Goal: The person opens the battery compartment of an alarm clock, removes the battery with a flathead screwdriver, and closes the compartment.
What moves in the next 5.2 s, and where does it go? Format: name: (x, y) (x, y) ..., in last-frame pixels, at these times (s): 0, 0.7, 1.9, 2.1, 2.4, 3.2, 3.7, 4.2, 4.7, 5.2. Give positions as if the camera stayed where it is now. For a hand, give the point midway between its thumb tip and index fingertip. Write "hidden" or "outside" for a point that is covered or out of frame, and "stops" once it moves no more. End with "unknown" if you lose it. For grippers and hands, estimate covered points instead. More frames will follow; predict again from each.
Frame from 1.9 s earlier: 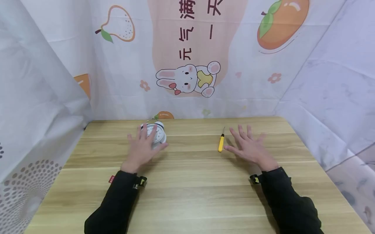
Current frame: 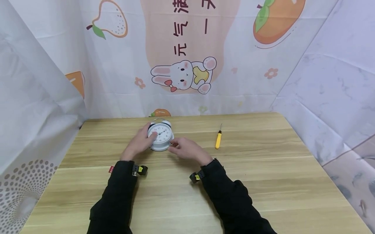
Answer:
white twin-bell alarm clock: (161, 136) (172, 141) (183, 146) (185, 146) (186, 144) (188, 141) stops
left hand: (155, 127) (167, 131) (179, 137) (181, 138) (183, 136) (184, 135) (187, 137) (188, 139) (188, 138) (187, 136)
right hand: (170, 146) (184, 154) (196, 150) (196, 151) (198, 150) (201, 141) (200, 134) (203, 127) stops

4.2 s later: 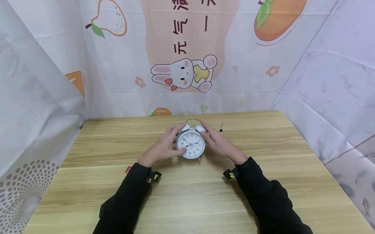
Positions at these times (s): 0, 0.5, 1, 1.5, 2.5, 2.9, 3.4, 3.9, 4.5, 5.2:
left hand: (189, 138) (189, 137) (188, 135) (188, 134) (186, 134) (185, 136) (186, 139) (187, 143) (190, 147) (190, 151)
right hand: (204, 126) (204, 127) (205, 127) (205, 127) (204, 128) (204, 132) (201, 136) (198, 143) (198, 146) (200, 148)

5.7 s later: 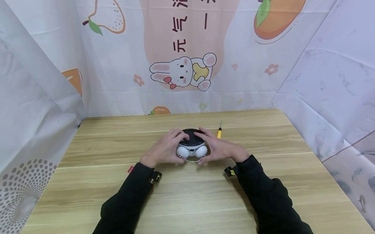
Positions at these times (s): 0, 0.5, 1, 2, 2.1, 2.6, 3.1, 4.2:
right hand: (199, 148) (198, 150) (200, 151) (199, 146) (198, 144) (198, 138) (198, 138) (196, 135)

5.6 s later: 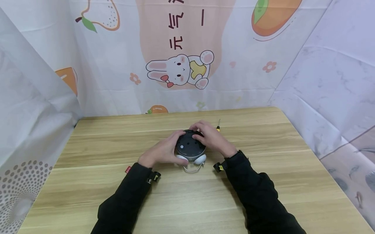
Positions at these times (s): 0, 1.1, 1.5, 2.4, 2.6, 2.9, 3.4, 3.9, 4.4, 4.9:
black battery compartment cover: (190, 133) (190, 132) (190, 130) (202, 127) (208, 126) (215, 128) (223, 127) (231, 130) stops
right hand: (194, 134) (195, 134) (198, 132) (210, 127) (215, 127) (223, 128) (230, 127) (238, 130) (240, 132) (237, 129)

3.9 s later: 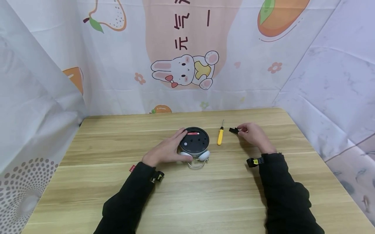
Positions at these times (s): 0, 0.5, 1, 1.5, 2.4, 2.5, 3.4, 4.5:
yellow-handled flathead screwdriver: (220, 134) (220, 134) (220, 134) (220, 134) (222, 133) (222, 133) (222, 134) (220, 124)
right hand: (242, 131) (244, 133) (241, 129) (221, 135) (228, 141) (229, 140) (229, 138) (222, 126)

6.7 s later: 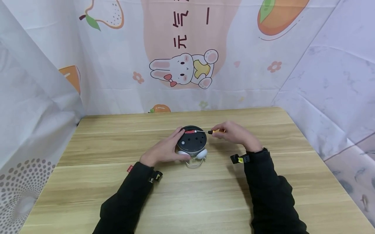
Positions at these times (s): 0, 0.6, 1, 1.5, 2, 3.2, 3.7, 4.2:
yellow-handled flathead screwdriver: (216, 131) (216, 130) (216, 131) (223, 129) (222, 132) (228, 142) stops
right hand: (215, 134) (216, 132) (216, 132) (222, 127) (224, 128) (231, 140) (230, 138) (231, 132)

